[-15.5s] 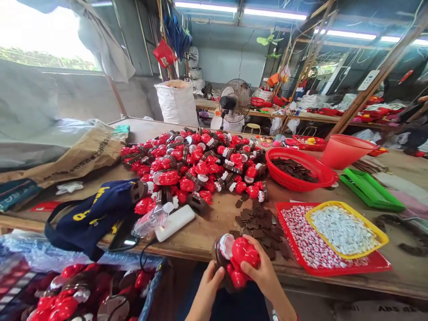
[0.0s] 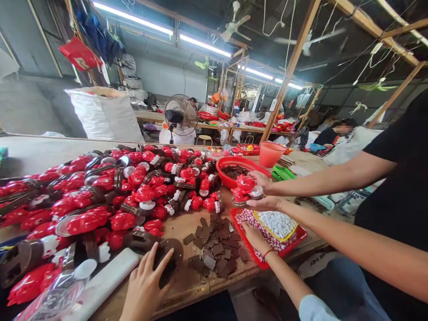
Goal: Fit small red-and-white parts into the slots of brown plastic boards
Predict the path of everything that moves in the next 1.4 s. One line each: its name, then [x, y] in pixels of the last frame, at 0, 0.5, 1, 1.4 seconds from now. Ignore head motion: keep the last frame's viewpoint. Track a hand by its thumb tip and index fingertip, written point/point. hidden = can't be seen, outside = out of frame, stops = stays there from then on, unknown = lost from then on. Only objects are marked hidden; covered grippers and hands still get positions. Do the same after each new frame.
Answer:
red toy horse with brown base: [167, 259] [181, 253] [178, 245] [179, 250]
small red-and-white parts: hidden hidden [218, 235] [204, 248]
left hand: [164, 275]/[170, 251] [176, 261]/[182, 246] [184, 256]/[185, 246] [161, 258]/[167, 257]
right hand: [244, 228]/[239, 226] [242, 219]/[238, 222] [222, 221]/[220, 228] [211, 235]/[208, 243]

